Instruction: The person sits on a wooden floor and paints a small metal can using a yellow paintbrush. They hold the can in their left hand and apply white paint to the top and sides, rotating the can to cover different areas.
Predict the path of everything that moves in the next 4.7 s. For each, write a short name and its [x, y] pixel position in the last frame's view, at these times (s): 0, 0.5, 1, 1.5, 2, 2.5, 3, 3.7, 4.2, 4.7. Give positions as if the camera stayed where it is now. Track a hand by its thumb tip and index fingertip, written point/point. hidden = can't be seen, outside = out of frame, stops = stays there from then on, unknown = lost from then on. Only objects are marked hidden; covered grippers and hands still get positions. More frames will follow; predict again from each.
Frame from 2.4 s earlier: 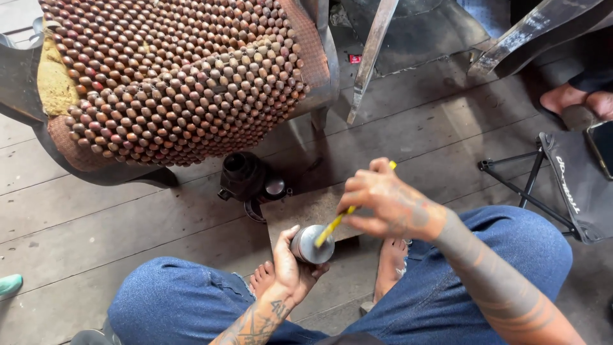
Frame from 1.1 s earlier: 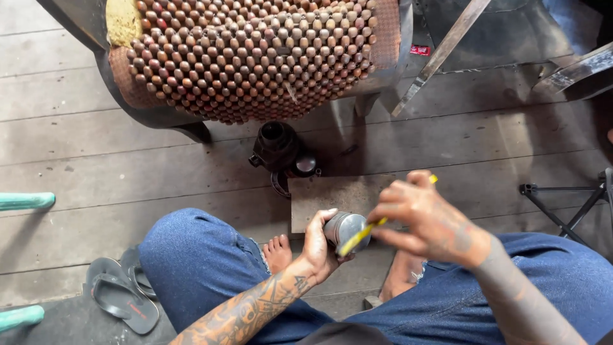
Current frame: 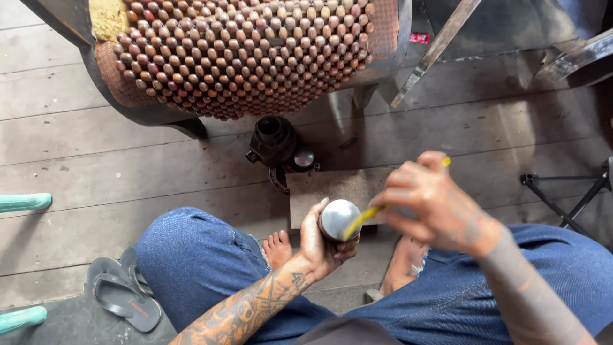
small silver metal piston (can-shaped): [340, 221] [336, 220] [336, 218] [331, 213] [332, 213] [346, 223] [352, 232] [359, 211] [346, 201] [328, 207]
yellow-handled brush: [395, 198] [403, 190] [398, 196] [391, 203] [400, 196] [404, 186] [389, 216] [423, 181] [369, 180] hidden
left hand: [327, 199]/[355, 220] [324, 200]/[352, 221] [327, 205]/[350, 222] [322, 201]/[354, 219] [321, 201]/[352, 224] [329, 202]/[360, 225] [340, 207]/[357, 225] [346, 210]/[349, 207] [338, 197]/[345, 190] [313, 209]/[321, 206]
right hand: [379, 217]/[372, 209] [387, 205]/[386, 197] [385, 212]/[377, 205] [376, 221]/[371, 213] [385, 211]/[379, 204] [387, 198]/[385, 189] [376, 235]/[372, 228] [397, 195]/[403, 191] [352, 191]/[358, 186] outside/[336, 8]

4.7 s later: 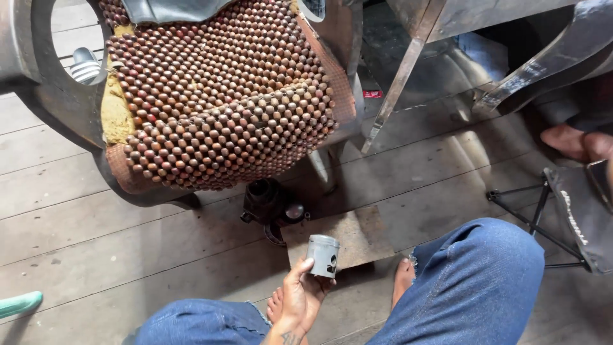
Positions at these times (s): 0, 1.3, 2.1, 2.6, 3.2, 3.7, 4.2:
small silver metal piston (can-shaped): [323, 256] [333, 234] [348, 234] [340, 241] [343, 247] [345, 253] [346, 256]
yellow-handled brush: hidden [377, 216] [393, 220] [386, 232] [382, 230] [388, 231] [385, 237]
left hand: [310, 260]/[316, 256] [319, 236]/[327, 232] [352, 240]/[335, 225] [340, 248]/[338, 220] [360, 270]/[331, 223] [368, 277]/[337, 231] [368, 280]/[339, 231]
right hand: [305, 98]/[305, 112] [356, 226]/[364, 220] [383, 222]/[384, 224] [370, 234]/[372, 236] [368, 227]/[372, 233] [370, 232]/[377, 237] [364, 243]/[375, 246]

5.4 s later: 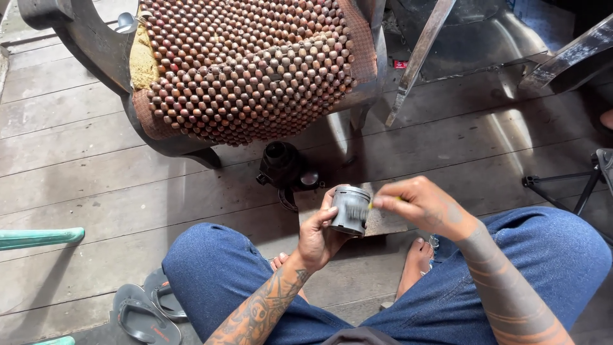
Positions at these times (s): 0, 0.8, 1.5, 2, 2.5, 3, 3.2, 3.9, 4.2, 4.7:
left hand: [335, 208]/[345, 186] [334, 206]/[343, 184] [334, 205]/[345, 184] [337, 209]/[350, 189] [338, 209]/[348, 191] [336, 206]/[345, 193] [336, 206]/[342, 196] [337, 205]/[344, 192] [336, 206]/[343, 196] [341, 207]/[346, 199]
right hand: [375, 199]/[381, 213] [376, 199]/[384, 207] [375, 190]/[381, 200] [376, 193]/[385, 201] [373, 204]/[375, 209] [376, 193]/[384, 200] [376, 192]/[387, 196] [371, 204]/[383, 211] stops

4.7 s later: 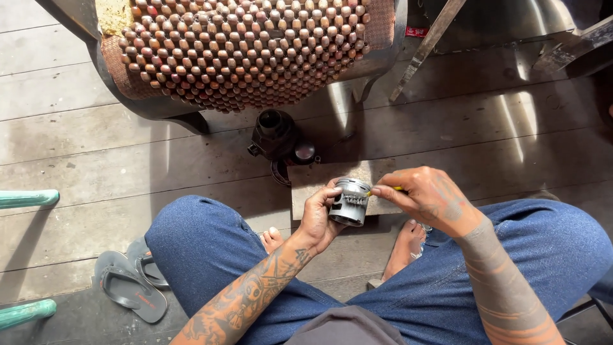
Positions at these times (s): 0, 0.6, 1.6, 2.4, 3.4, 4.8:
yellow-handled brush: [395, 190] [406, 182] [400, 192] stops

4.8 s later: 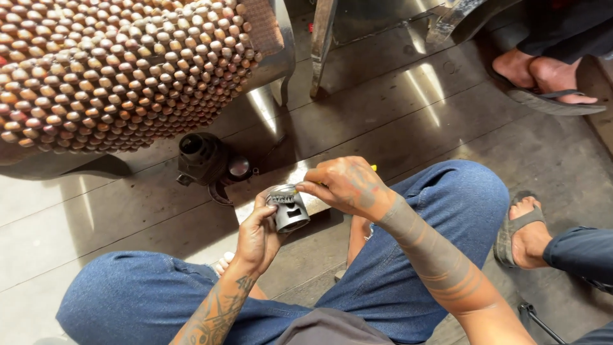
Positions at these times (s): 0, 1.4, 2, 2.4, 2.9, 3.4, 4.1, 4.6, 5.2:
left hand: [273, 208]/[275, 190] [267, 206]/[280, 187] [266, 205]/[278, 188] [265, 202]/[274, 190] [261, 200]/[271, 190] [262, 206]/[273, 190] [266, 207]/[276, 189] [259, 203]/[268, 190] [268, 204]/[275, 181]
right hand: [299, 185]/[316, 189] [302, 180]/[311, 184] [298, 182]/[309, 187] [298, 187]/[308, 191] [305, 179]/[309, 179] [302, 180]/[310, 181] [301, 189]/[311, 192] [298, 197]/[307, 203] [303, 184]/[312, 187]

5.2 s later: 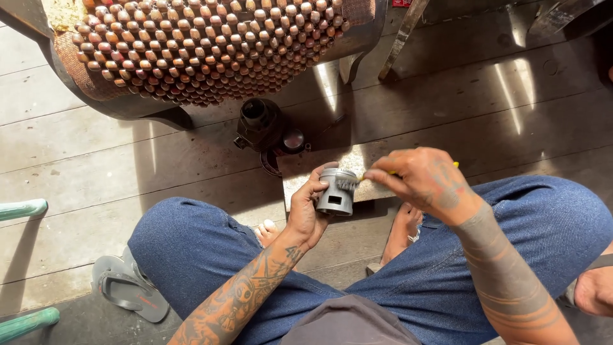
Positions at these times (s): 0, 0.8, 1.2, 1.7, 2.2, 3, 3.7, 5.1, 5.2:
yellow-handled brush: [396, 172] [387, 179] [401, 167] [395, 174] [383, 187] [398, 170] [384, 178] [380, 193] [395, 173]
left hand: [325, 186]/[335, 163] [322, 186]/[348, 170] [329, 190]/[341, 171] [321, 183]/[339, 158] [322, 184]/[335, 176] [322, 186]/[337, 185] [314, 181]/[331, 182] [317, 181]/[349, 170] [320, 183]/[348, 172]
right hand: [368, 172]/[374, 177] [363, 180]/[369, 186] [376, 167]/[382, 173] [366, 175]/[372, 178] [355, 192]/[371, 196] [371, 171]/[379, 173] [366, 178]/[375, 184] [353, 197]/[369, 203] [367, 174]/[373, 176]

